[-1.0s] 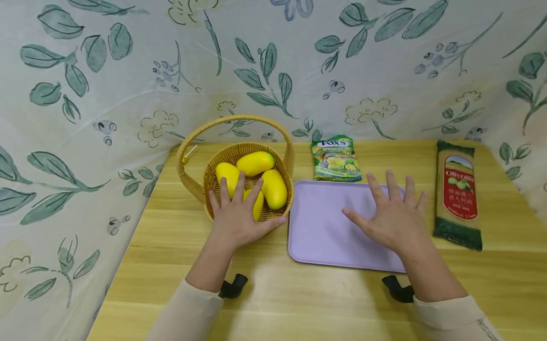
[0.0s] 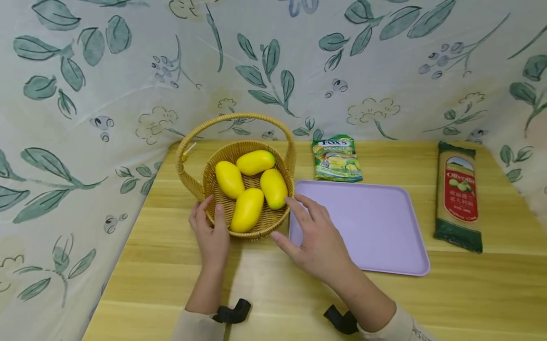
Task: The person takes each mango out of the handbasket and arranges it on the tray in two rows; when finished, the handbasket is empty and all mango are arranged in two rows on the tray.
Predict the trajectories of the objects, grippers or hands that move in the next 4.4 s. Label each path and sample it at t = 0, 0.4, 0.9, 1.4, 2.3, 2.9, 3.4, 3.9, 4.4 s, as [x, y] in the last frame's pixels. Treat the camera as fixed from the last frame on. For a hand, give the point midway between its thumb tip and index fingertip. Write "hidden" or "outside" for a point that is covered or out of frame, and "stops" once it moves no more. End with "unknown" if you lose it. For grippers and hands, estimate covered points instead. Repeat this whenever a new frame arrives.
yellow mango: [248, 210] [248, 210] [248, 210] [241, 207] [241, 198] [266, 189] [281, 225] [315, 220] [328, 180]
right hand: [283, 217] [246, 202] [239, 195] [238, 198] [240, 191] [265, 177] [282, 214] [309, 206] [335, 168]

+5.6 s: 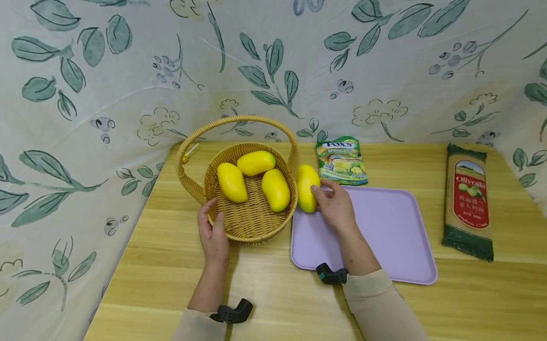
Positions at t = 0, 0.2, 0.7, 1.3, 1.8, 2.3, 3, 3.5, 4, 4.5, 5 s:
yellow mango: [276, 190] [276, 190] [276, 190] [276, 190] [276, 190] [276, 190] [254, 188] [254, 188] [248, 193] [268, 237] [319, 202]
right hand: [322, 184] [322, 184] [330, 179] [284, 203] [255, 183] [256, 180] [258, 186] [260, 185] [254, 187] [270, 227] [321, 190]

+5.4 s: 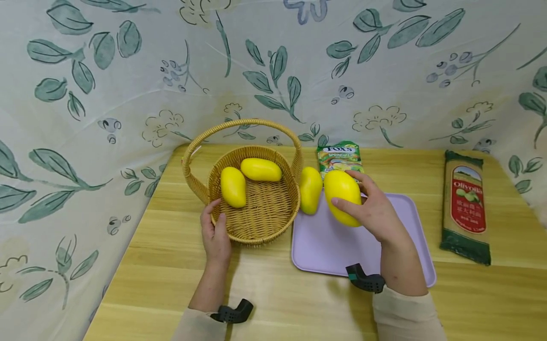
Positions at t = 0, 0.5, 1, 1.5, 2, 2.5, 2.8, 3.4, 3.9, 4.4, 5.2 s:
yellow mango: [343, 198] [361, 199] [350, 202] stops
yellow mango: [233, 188] [233, 188] [233, 188] [233, 188] [233, 188] [233, 188] [233, 188] [229, 185] [229, 184] [226, 180] [247, 213]
right hand: [344, 184] [367, 186] [362, 191] [364, 188] [302, 205] [254, 220] [250, 191] [232, 179] [231, 183] [230, 179] [248, 211]

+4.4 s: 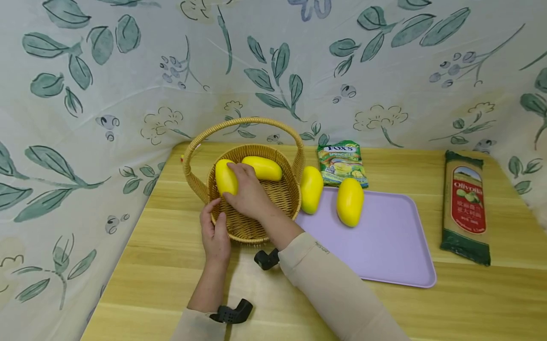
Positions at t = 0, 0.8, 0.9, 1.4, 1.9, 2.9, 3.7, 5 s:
yellow mango: [227, 179] [248, 213] [256, 218] [313, 219] [313, 235] [307, 244] [309, 228] [309, 228]
right hand: [230, 178] [250, 211] [258, 218] [314, 215] [315, 226] [313, 224] [260, 219] [244, 161]

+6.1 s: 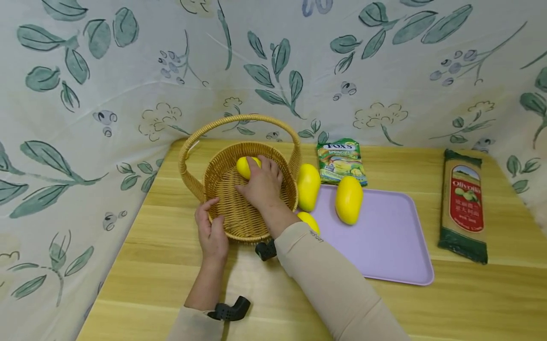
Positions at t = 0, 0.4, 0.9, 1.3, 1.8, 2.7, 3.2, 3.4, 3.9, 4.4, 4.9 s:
yellow mango: [251, 169] [251, 171] [248, 176] [244, 169] [232, 170] [273, 234] [317, 211] [328, 212] [341, 228] [344, 245] [348, 249]
right hand: [246, 171] [247, 172] [247, 175] [244, 167] [235, 168] [270, 216] [326, 186] [335, 186] [342, 206] [344, 226] [347, 231]

